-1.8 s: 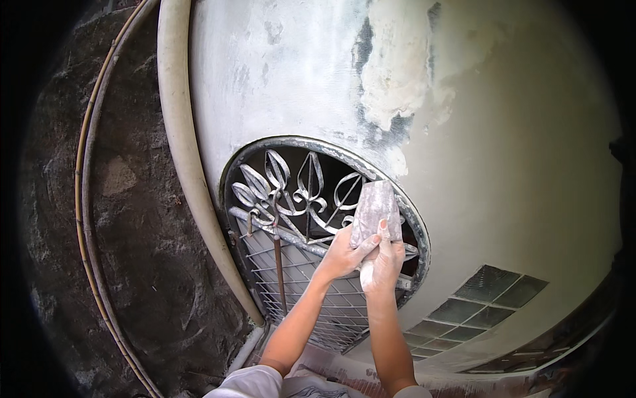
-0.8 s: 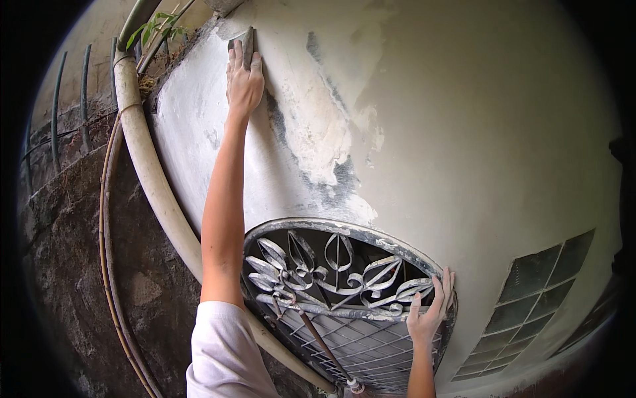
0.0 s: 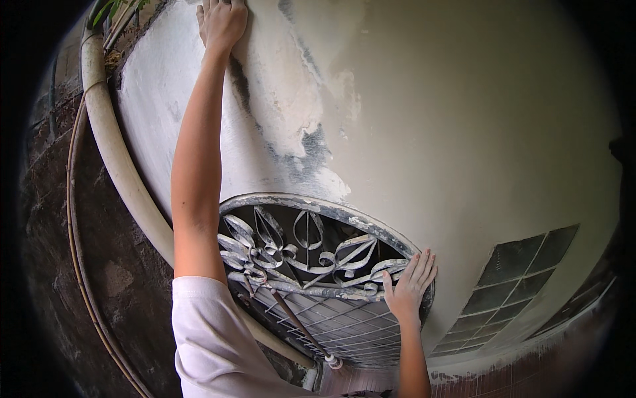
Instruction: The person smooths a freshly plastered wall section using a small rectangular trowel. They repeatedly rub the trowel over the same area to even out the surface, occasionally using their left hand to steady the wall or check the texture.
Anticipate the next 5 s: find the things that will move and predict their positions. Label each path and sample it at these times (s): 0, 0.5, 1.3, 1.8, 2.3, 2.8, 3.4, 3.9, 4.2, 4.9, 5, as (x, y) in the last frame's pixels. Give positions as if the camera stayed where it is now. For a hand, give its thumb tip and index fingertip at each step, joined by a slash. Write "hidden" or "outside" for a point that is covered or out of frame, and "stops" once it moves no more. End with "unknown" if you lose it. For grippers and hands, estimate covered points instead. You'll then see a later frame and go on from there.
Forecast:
gray rectangular sanding pad: (250, 98) (264, 117) (242, 55) (239, 58) (240, 26) (251, 64) (269, 116) (265, 104) (239, 61) (237, 46) (255, 84)
left hand: outside (290, 124)/(265, 96) (260, 62)/(242, 34) (260, 65)/(244, 38) (261, 27)/(240, 5) (247, 10)/outside (287, 127)/(274, 94) (283, 115)/(269, 84) (260, 68)/(244, 41) (262, 58)/(247, 26) (279, 95)/(263, 62)
right hand: (386, 273)/(417, 253) (394, 286)/(421, 252) (402, 308)/(431, 278) (376, 315)/(385, 290) (358, 321)/(362, 303) (352, 338)/(355, 323) (337, 359)/(335, 348) (374, 362)/(370, 352) (368, 358)/(365, 348) (342, 354)/(340, 343) (344, 348)/(341, 338)

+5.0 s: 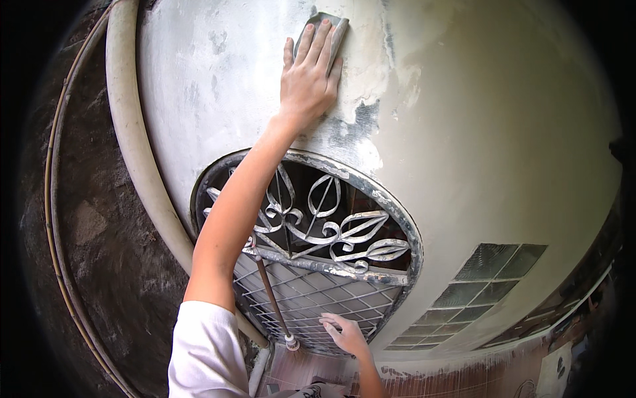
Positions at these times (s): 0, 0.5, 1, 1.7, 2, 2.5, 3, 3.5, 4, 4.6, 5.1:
gray rectangular sanding pad: (321, 44) (317, 54) (333, 38) (322, 10) (317, 102) (313, 111) (315, 124) (314, 133) (315, 126) (320, 118) (318, 135)
left hand: (339, 63)/(337, 28) (332, 79)/(332, 44) (342, 63)/(345, 29) (339, 29)/outside (329, 119)/(329, 86) (329, 122)/(329, 89) (329, 137)/(328, 104) (327, 141)/(327, 109) (330, 138)/(325, 105) (335, 131)/(329, 98) (330, 150)/(330, 117)
right hand: (326, 324)/(323, 314) (321, 298)/(321, 280) (356, 190)/(344, 159) (375, 193)/(356, 165) (372, 194)/(355, 168) (369, 192)/(348, 171) (367, 191)/(350, 167) stops

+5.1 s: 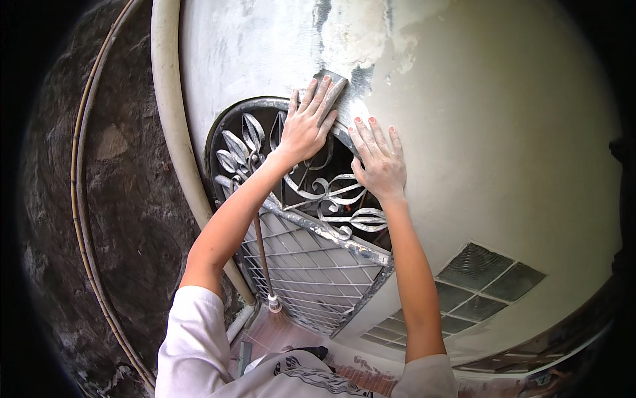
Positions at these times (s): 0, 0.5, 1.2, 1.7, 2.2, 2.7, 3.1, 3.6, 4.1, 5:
gray rectangular sanding pad: (323, 95) (331, 56) (234, 295) (248, 237) (301, 195) (363, 204) (372, 202) (361, 98) outside outside
left hand: (333, 110)/(337, 80) (340, 75)/(343, 46) (224, 285)/(233, 280) (232, 233)/(246, 226) (301, 197)/(319, 194) (373, 159)/(396, 146) (413, 117)/(439, 108) (360, 24)/(376, 4) (289, 26)/(293, 2) (258, 49)/(258, 27)
right hand: (361, 156)/(351, 130) (361, 156)/(353, 130) (308, 323)/(313, 315) (258, 260)/(275, 234) (273, 201)/(303, 166) (353, 202)/(373, 181) (358, 200)/(381, 180) (340, 111)/(356, 79) (343, 8)/outside outside

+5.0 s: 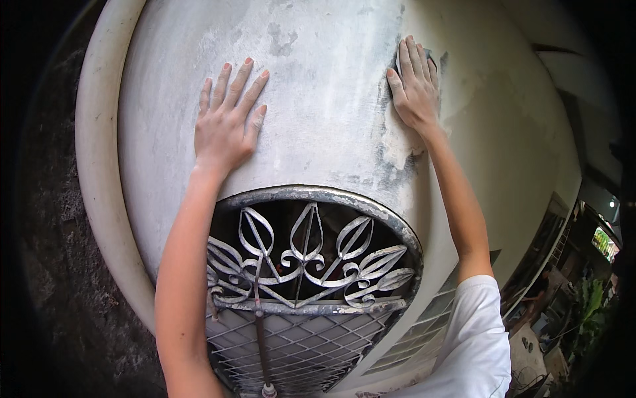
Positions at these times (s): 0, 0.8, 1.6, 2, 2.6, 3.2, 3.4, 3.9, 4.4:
gray rectangular sanding pad: (415, 73) (386, 137) (421, 272) (427, 360) (433, 370) (395, 310) (404, 269) (380, 161) (395, 120)
left hand: (258, 108)/(268, 75) (246, 103)/(259, 73) (385, 166)/(404, 146) (371, 169)/(384, 139) (368, 179)/(386, 155) (350, 155)/(377, 138) (349, 150)/(373, 132) (349, 84)/(370, 64) (344, 80)/(366, 62)
right hand: (391, 72)/(405, 43) (358, 151)/(366, 115) (409, 292)/(413, 266) (416, 361)/(424, 348) (421, 372)/(429, 358) (382, 328)/(383, 301) (388, 288)/(392, 258) (352, 174)/(363, 138) (365, 133)/(378, 99)

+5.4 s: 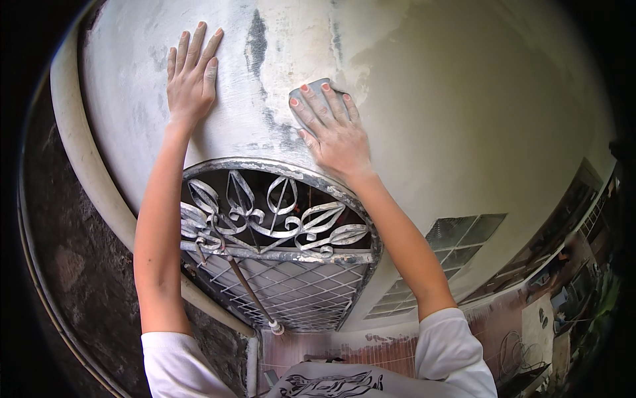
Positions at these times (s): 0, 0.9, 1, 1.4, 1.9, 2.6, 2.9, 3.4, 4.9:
gray rectangular sanding pad: (319, 108) (330, 59) (306, 99) (321, 42) (298, 48) outside outside outside (294, 72)
left hand: (215, 61)/(224, 33) (229, 80)/(227, 51) (227, 82)/(227, 53) (224, 90)/(225, 61) (201, 106)/(203, 78) (171, 134)/(168, 110) (170, 138)/(167, 113) (160, 138)/(152, 116) (188, 110)/(181, 83)
right hand: (294, 137)/(284, 105) (296, 83)/(297, 48) (285, 123)/(278, 90) (294, 67)/(290, 33) (278, 71)/(267, 38) outside outside outside (276, 100)/(264, 68)

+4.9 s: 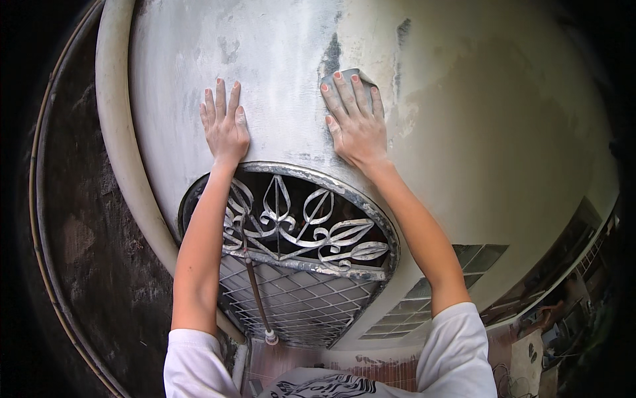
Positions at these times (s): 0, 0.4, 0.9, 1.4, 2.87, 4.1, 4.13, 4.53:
gray rectangular sanding pad: (351, 97) (386, 80) (388, 107) (372, 126) (392, 43) (367, 66) (371, 61) outside
left hand: (240, 109)/(239, 81) (288, 82)/(276, 52) (276, 102)/(278, 73) (265, 105)/(264, 78) (195, 129)/(194, 105) (304, 136)/(305, 103) (316, 136)/(321, 103) (361, 152)/(374, 120)
right hand: (330, 118)/(325, 87) (363, 98)/(361, 67) (364, 124)/(360, 93) (354, 144)/(349, 115) (372, 58)/(366, 30) (349, 84)/(342, 55) (352, 80)/(347, 52) outside

